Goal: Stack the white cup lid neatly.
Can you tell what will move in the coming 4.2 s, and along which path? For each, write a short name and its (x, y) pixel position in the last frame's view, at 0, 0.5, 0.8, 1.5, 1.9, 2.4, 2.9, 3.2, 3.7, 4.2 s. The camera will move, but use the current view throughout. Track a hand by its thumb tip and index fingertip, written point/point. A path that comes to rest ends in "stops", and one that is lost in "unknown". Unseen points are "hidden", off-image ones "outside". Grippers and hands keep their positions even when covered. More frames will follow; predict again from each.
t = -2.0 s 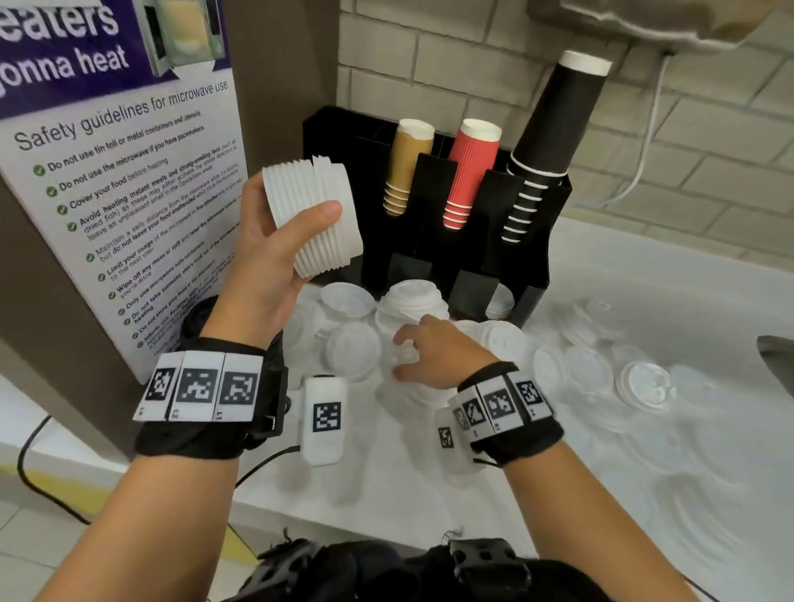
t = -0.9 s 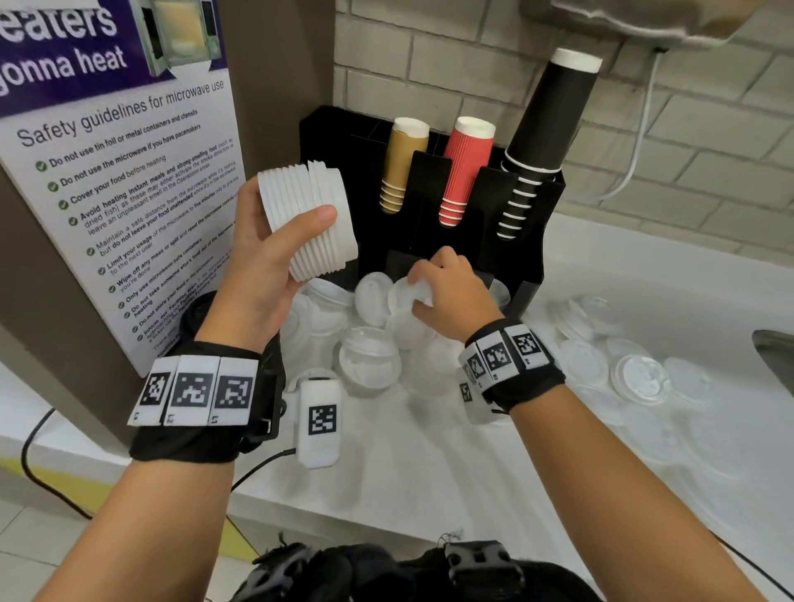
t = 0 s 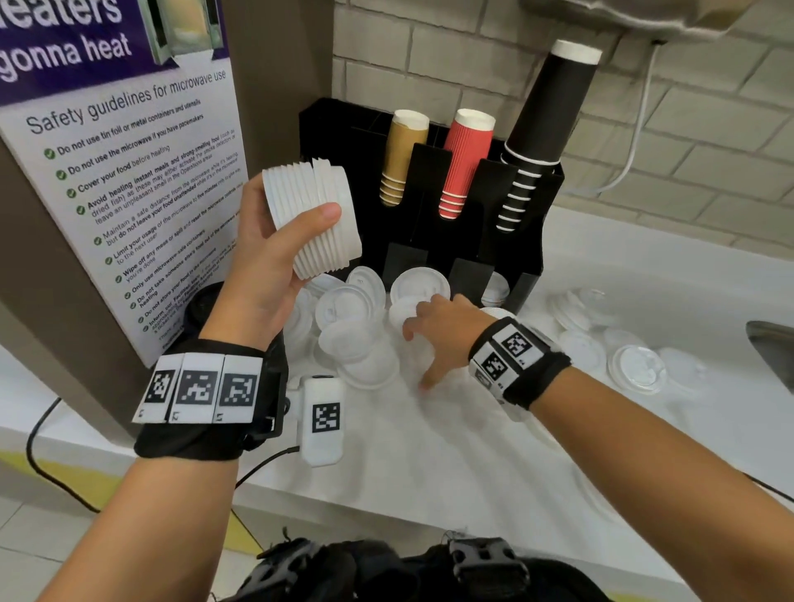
stack of white cup lids: (313, 217) (320, 219) (335, 223) (402, 274) (403, 271) (352, 242) (353, 242) (363, 241) (405, 273) (399, 271)
white cup lid: hidden (370, 331) (396, 309) (437, 273) (435, 271) hidden hidden hidden hidden hidden
white cup lid: hidden hidden hidden hidden hidden (430, 361) (418, 357) (433, 290) (443, 272) (429, 263)
left hand: (330, 210)/(298, 169) (337, 210)/(302, 170) (352, 214)/(322, 173) (420, 276)/(403, 224) (418, 272)/(396, 223) (369, 240)/(339, 198) (367, 240)/(339, 198) (379, 240)/(350, 197) (415, 276)/(392, 230) (404, 261)/(396, 241)
right hand: (415, 388)/(405, 335) (358, 361)/(363, 308) (384, 325)/(379, 255) (445, 275)/(434, 222) (435, 278)/(434, 226) (413, 364)/(413, 329) (422, 374)/(404, 331) (428, 295)/(435, 264) (447, 276)/(442, 234) (425, 271)/(432, 222)

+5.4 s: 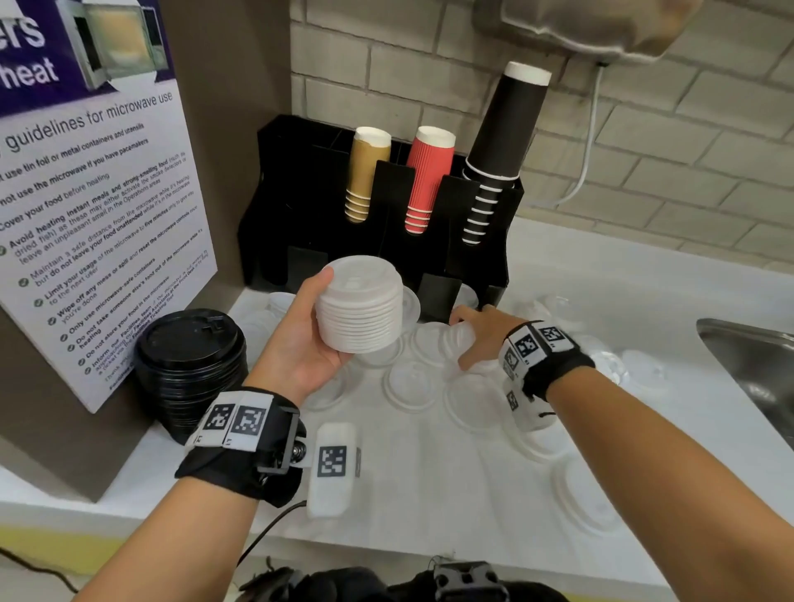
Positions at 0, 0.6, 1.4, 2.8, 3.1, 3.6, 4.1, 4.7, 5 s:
stack of white cup lids: (360, 305) (358, 298) (385, 303) (383, 304) (369, 296) (371, 289) (406, 320) (427, 353) (423, 348)
white cup lid: (434, 343) (434, 343) (449, 285) (389, 275) (373, 266) (376, 259) (415, 293) hidden hidden
small white cup lid: hidden hidden (481, 337) (464, 335) (444, 319) (419, 345) hidden hidden hidden
white cup lid: hidden hidden (471, 354) (471, 354) (471, 354) (467, 349) (477, 294) (449, 323) (439, 322)
left hand: (332, 268)/(358, 270) (330, 264)/(354, 263) (371, 299)/(377, 267) (364, 294)/(374, 263) (347, 286)/(360, 257) (351, 276)/(359, 245) (396, 320)/(397, 278) (427, 347)/(428, 302) (411, 340)/(419, 297)
right hand: (460, 369)/(453, 324) (430, 349)/(432, 312) (452, 267)/(440, 250) (447, 348)/(473, 315) (436, 337)/(446, 299) (457, 360)/(455, 321) (477, 306)/(474, 259) (439, 333)/(439, 298) (452, 324)/(446, 279)

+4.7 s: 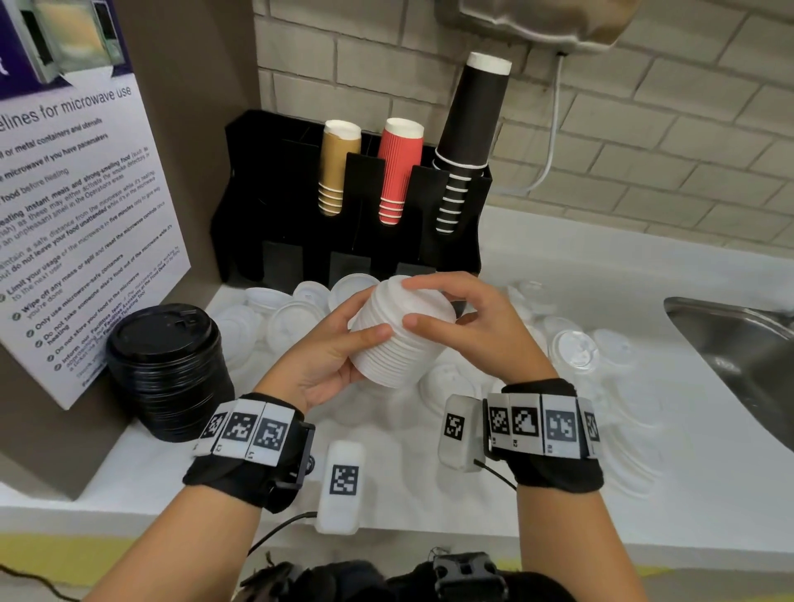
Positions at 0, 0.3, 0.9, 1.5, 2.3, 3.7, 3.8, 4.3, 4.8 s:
stack of white cup lids: (397, 335) (392, 330) (370, 311) (390, 314) (394, 318) (394, 298) (396, 298) (398, 282) (426, 309)
white cup lid: (413, 303) (403, 302) (371, 280) (397, 284) hidden hidden hidden hidden hidden
white cup lid: (445, 386) (445, 386) (442, 389) (445, 279) (405, 283) (402, 265) (404, 264) (404, 248) (433, 275)
white cup lid: (510, 412) (510, 412) (510, 412) (510, 412) (510, 412) (510, 412) (510, 412) (496, 414) (491, 275)
left hand: (394, 328)/(399, 287) (377, 321)/(389, 283) (342, 305)/(359, 275) (369, 312)/(381, 272) (382, 290)/(389, 278) (365, 272)/(383, 266) (369, 273)/(386, 266) (374, 257)/(387, 252) (408, 305)/(414, 278)
right hand: (407, 315)/(406, 282) (417, 305)/(413, 263) (441, 406)/(432, 359) (457, 279)/(443, 236) (393, 294)/(402, 262) (514, 354)/(512, 337) (484, 376)/(512, 365) (477, 426)/(477, 376) (500, 265)/(476, 254)

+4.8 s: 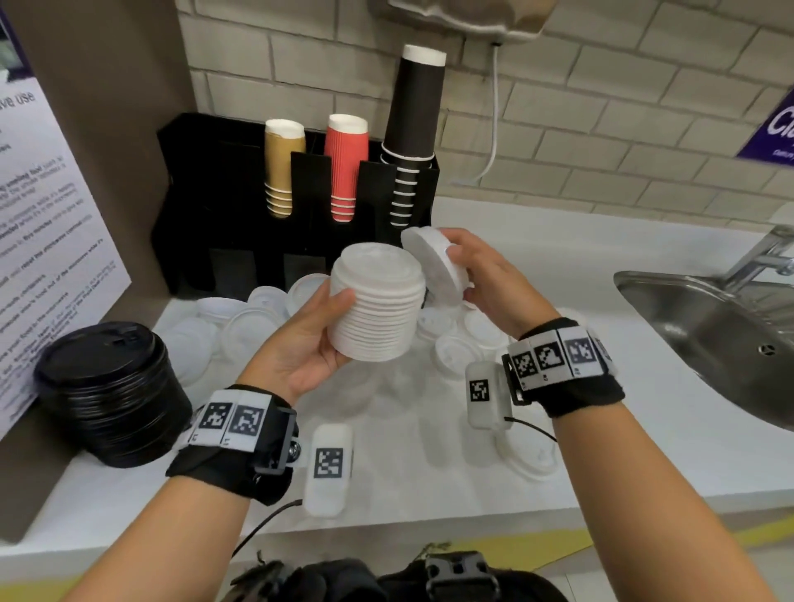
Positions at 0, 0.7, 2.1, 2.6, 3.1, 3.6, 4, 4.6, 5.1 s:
stack of white cup lids: (376, 303) (390, 311) (404, 320) (413, 338) (418, 335) (411, 308) (401, 299) (377, 296) (389, 297)
white cup lid: (434, 263) (398, 275) (411, 286) hidden hidden hidden hidden hidden hidden
white cup lid: (531, 449) (531, 449) (494, 304) (435, 302) (437, 300) (417, 274) (406, 266) (380, 264) (394, 266)
small white cup lid: hidden hidden hidden hidden hidden hidden (584, 421) (451, 389) (441, 394)
left hand: (353, 300)/(364, 273) (376, 300)/(384, 274) (369, 290)/(395, 291) (397, 307)/(412, 297) (397, 302)/(418, 304) (388, 282)/(401, 282) (366, 275)/(388, 270) (341, 274)/(369, 267) (368, 271)/(381, 269)
right hand: (445, 254)/(422, 245) (394, 285)/(388, 255) (503, 286)/(487, 280) (430, 295)/(431, 284) (421, 307)/(423, 282) (525, 301)/(520, 294) (549, 429)/(567, 373) (426, 411)/(440, 355) (538, 442)/(553, 385)

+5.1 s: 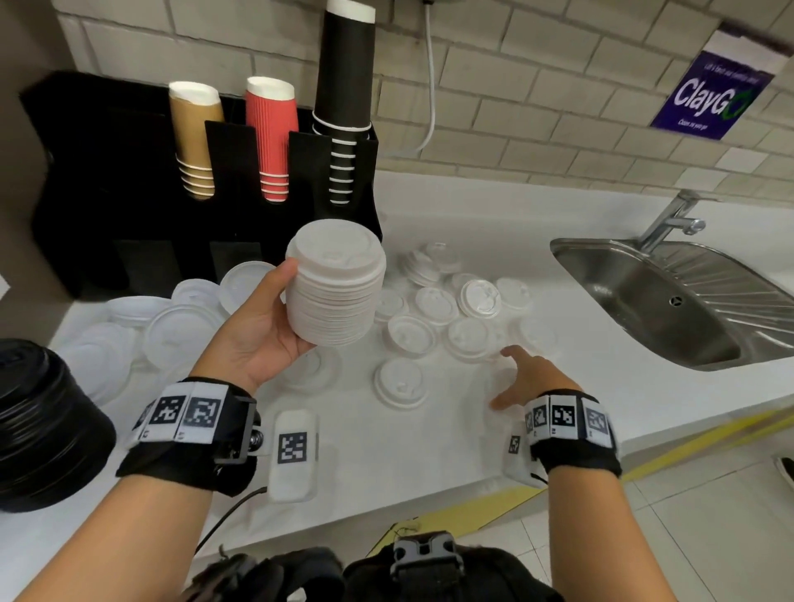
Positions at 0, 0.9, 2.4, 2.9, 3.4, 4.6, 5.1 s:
stack of white cup lids: (334, 283) (363, 321) (325, 286) (350, 298) (363, 305) (340, 262) (352, 270)
few nested white cup lids: (506, 387) (375, 276) (326, 248) (352, 260) hidden hidden hidden
white cup lid: (435, 305) hidden (429, 303) (429, 247) (382, 258) (338, 222) (352, 229)
white cup lid: (536, 335) (536, 335) (536, 335) (536, 335) (536, 335) (525, 317) (513, 290)
left hand: (307, 256)/(323, 252) (341, 301)/(365, 279) (284, 271)/(314, 261) (319, 297)/(336, 273) (342, 307)/(356, 268) (301, 235)/(331, 232) (315, 264)/(342, 249)
right hand: (493, 411)/(503, 354) (358, 263)/(355, 250) (416, 312)/(427, 286) (439, 223)/(428, 219) (370, 263)/(366, 238) (513, 330)/(520, 305) (495, 281)/(506, 269)

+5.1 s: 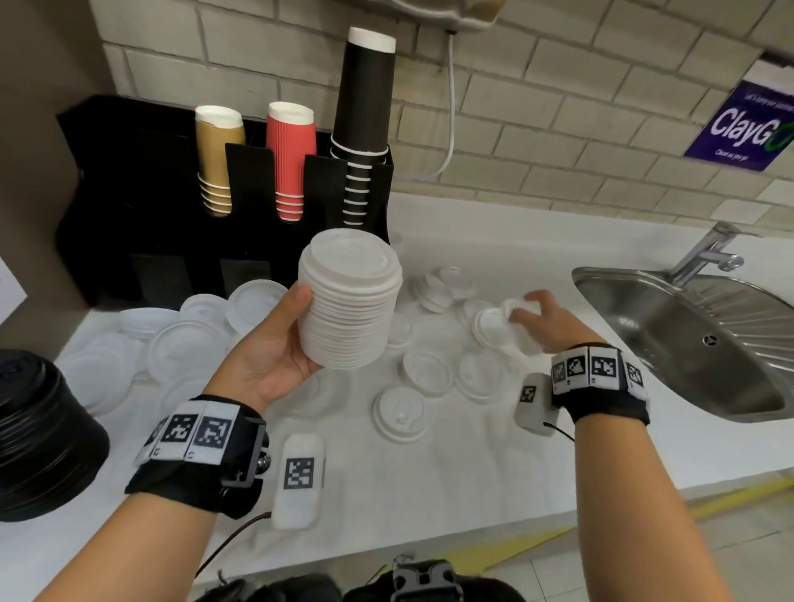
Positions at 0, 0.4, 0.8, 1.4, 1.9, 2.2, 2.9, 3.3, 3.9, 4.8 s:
stack of white cup lids: (349, 299) (363, 316) (359, 317) (349, 293) (343, 299) (343, 303) (357, 313) (357, 312) (352, 310) (338, 291)
white cup lid: (352, 257) (372, 274) hidden hidden hidden hidden hidden hidden hidden hidden
white cup lid: (522, 325) (406, 252) (371, 270) (353, 250) (348, 254) (349, 260) (363, 269) hidden hidden hidden
small white cup lid: (480, 374) (480, 374) (480, 374) (480, 374) (469, 348) (439, 346) stops
white cup lid: hidden hidden hidden hidden (489, 379) (497, 376) (421, 267) (378, 265) (360, 266) (342, 249)
left hand: (307, 293)/(343, 276) (326, 308)/(354, 291) (328, 306)/(355, 292) (310, 285)/(339, 270) (302, 295)/(335, 273) (303, 299)/(335, 277) (322, 309)/(348, 292) (337, 308)/(349, 287) (328, 297)/(342, 285) (301, 288)/(323, 270)
right hand: (506, 313)/(519, 300) (409, 235)/(392, 230) (362, 282)/(358, 252) (464, 330)/(459, 315) (466, 374)/(458, 325) (481, 386)/(480, 337) (433, 273)/(432, 234) (377, 280)/(377, 244) (354, 286)/(357, 238) (478, 347)/(487, 310)

